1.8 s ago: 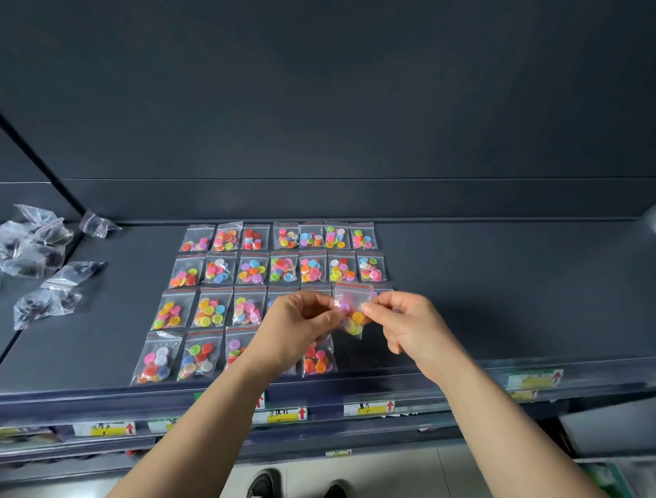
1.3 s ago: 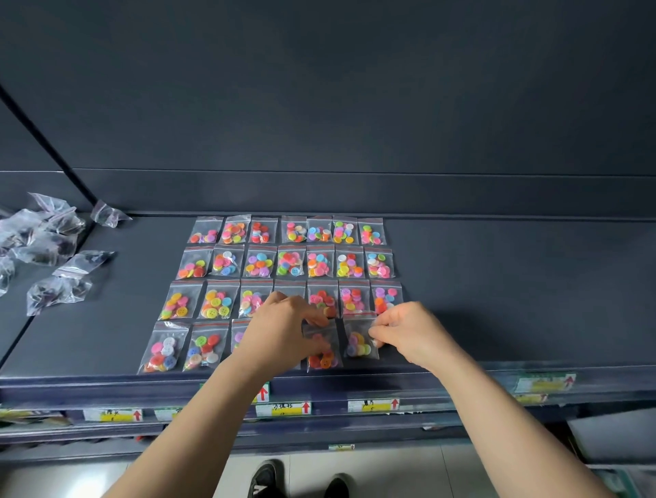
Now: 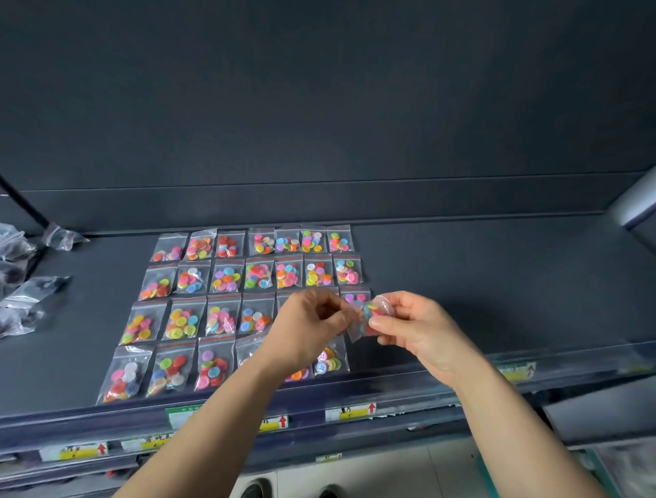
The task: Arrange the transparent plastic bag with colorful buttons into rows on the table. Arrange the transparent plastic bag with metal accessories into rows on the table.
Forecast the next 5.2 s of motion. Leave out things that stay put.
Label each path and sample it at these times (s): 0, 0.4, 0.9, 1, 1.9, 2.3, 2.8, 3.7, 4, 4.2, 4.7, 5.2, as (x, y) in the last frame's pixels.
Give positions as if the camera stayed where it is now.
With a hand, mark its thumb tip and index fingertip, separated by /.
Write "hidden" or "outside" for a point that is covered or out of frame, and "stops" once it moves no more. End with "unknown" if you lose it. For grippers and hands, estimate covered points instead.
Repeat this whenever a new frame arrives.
clear bag of colorful buttons: (371, 314) (369, 335) (374, 341) (373, 343) (367, 348) (365, 349) (367, 350) hidden hidden hidden hidden hidden
left hand: (350, 310)/(352, 318) (367, 317)/(365, 319) (355, 318)/(357, 321) (351, 320)/(353, 320) (336, 324)/(340, 320) (342, 343)/(338, 321) (340, 331)/(336, 315) outside outside outside outside outside
right hand: (369, 324)/(367, 306) (370, 327)/(372, 314) (380, 330)/(379, 330) (379, 330)/(379, 329) (383, 322)/(387, 316) (369, 343)/(378, 331) (373, 332)/(383, 321) (61, 284)/(61, 276) outside outside outside outside

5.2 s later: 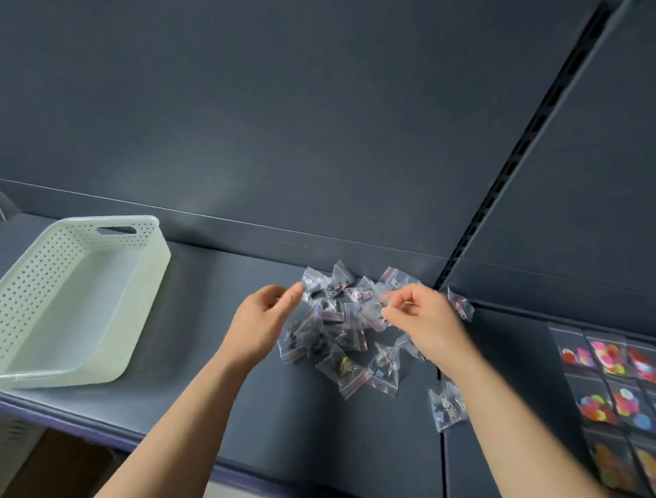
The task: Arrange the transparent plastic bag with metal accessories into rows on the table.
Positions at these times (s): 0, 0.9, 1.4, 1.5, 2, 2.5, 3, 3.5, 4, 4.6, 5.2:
clear bag of metal accessories: (384, 369) (407, 365) outside outside outside outside outside outside outside outside outside
clear bag of metal accessories: (377, 313) hidden hidden hidden hidden outside outside hidden hidden hidden outside
clear bag of metal accessories: hidden (296, 338) (596, 469) outside outside outside outside outside outside outside outside
left hand: (301, 291)/(299, 305) (325, 319)/(316, 328) (587, 451)/(567, 458) outside outside outside outside outside outside outside outside
right hand: (384, 315)/(390, 313) (412, 350)/(412, 360) outside outside outside outside outside outside outside outside outside

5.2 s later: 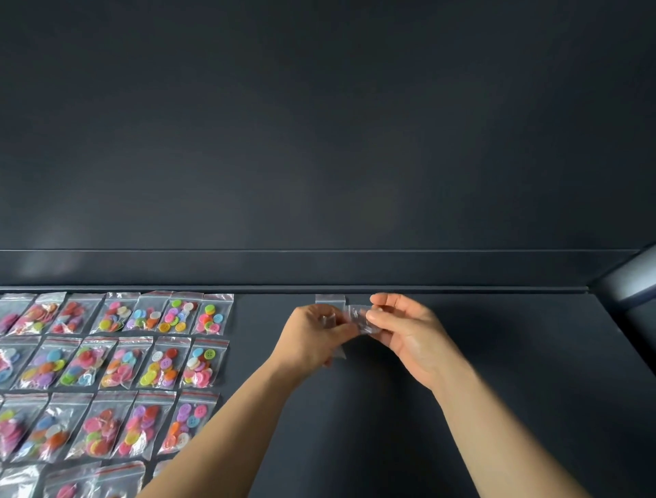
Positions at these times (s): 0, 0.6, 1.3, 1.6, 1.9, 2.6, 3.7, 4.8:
clear bag of metal accessories: (328, 323) (322, 304) (315, 316) (315, 316) (314, 316) (338, 308) (396, 312) hidden
clear bag of metal accessories: hidden hidden hidden hidden hidden hidden (352, 315) (397, 312)
left hand: (360, 323)/(349, 330) (342, 303)/(340, 297) (331, 319)/(331, 305) (331, 319)/(329, 306) (333, 319)/(330, 306) (339, 298)/(342, 286) (368, 317)/(367, 303) (386, 299)/(391, 291)
right hand: (368, 319)/(368, 304) (378, 318)/(377, 318) (366, 319)/(363, 290) (362, 317)/(361, 297) (360, 319)/(363, 294) (352, 316)/(353, 319) (400, 315)/(399, 311) (402, 315)/(401, 313)

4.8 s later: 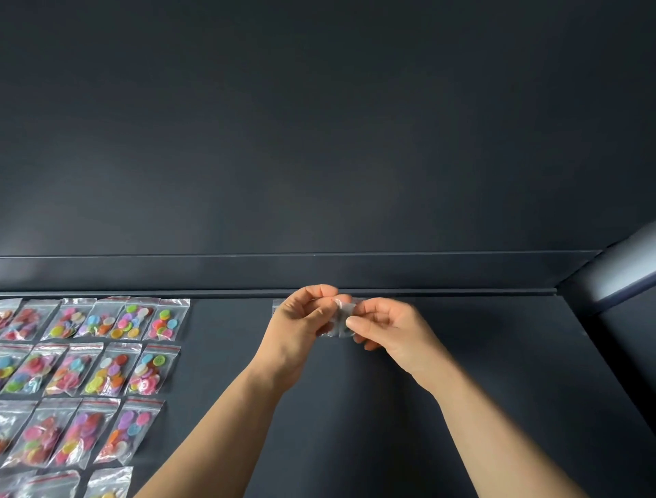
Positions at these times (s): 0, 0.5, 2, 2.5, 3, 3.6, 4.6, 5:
clear bag of metal accessories: (341, 317) (370, 317) (385, 316) stops
left hand: (333, 304)/(338, 295) (369, 322)/(369, 326) (356, 320)/(353, 300) (276, 335)/(277, 329) outside unknown
right hand: (349, 320)/(349, 318) (380, 328)/(382, 311) (384, 328)/(389, 307) (379, 314)/(379, 300) (132, 412)/(130, 403) outside outside outside

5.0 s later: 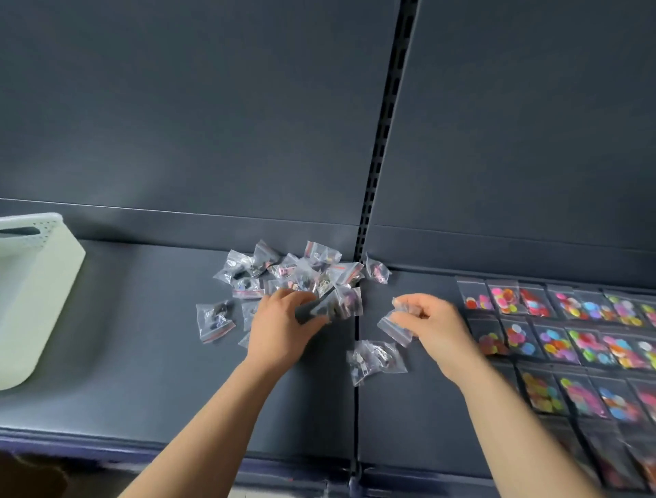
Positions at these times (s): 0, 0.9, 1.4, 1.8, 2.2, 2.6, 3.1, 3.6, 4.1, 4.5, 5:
clear bag of metal accessories: (387, 357) (400, 331) (551, 377) outside outside outside outside outside outside stops
clear bag of metal accessories: (398, 324) hidden hidden hidden hidden hidden hidden hidden hidden hidden outside
clear bag of metal accessories: (362, 361) (361, 351) (442, 327) outside outside outside outside outside outside outside outside
left hand: (324, 314)/(315, 296) (372, 355)/(360, 357) (460, 335)/(452, 325) outside outside outside outside outside outside outside outside
right hand: (393, 315)/(391, 303) (409, 334)/(413, 341) (555, 376)/(561, 383) outside outside outside outside outside outside outside outside

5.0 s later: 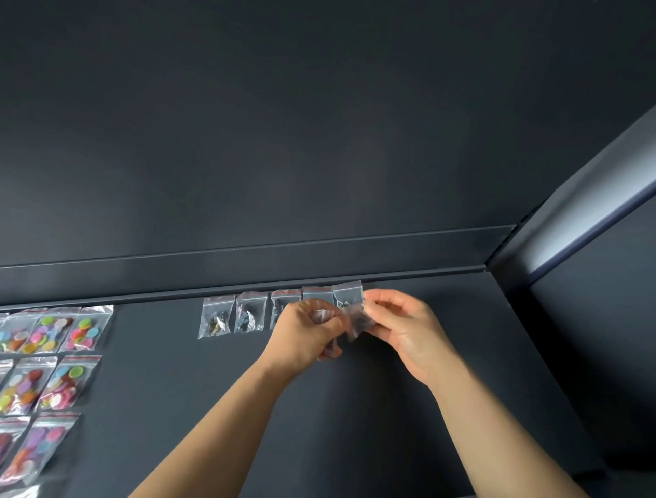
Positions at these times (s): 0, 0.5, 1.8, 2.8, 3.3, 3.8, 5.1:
clear bag of metal accessories: (356, 320) (364, 309) (379, 300) (369, 305) stops
clear bag of metal accessories: (322, 316) (324, 312) (317, 319) (218, 383) (210, 385) (211, 365) hidden
clear bag of metal accessories: hidden hidden hidden (179, 404) (164, 413) (174, 367) (220, 358)
left hand: (345, 317)/(343, 326) (354, 310)/(348, 311) (323, 311)/(332, 304) (207, 375)/(206, 382) (195, 384)/(191, 389) (194, 371)/(188, 364) (214, 361)/(211, 358)
right hand: (364, 308)/(362, 298) (368, 315)/(374, 313) (388, 298)/(387, 294) (223, 367)/(224, 364) (223, 373)/(220, 373) (225, 357)/(236, 351) (224, 366)/(229, 364)

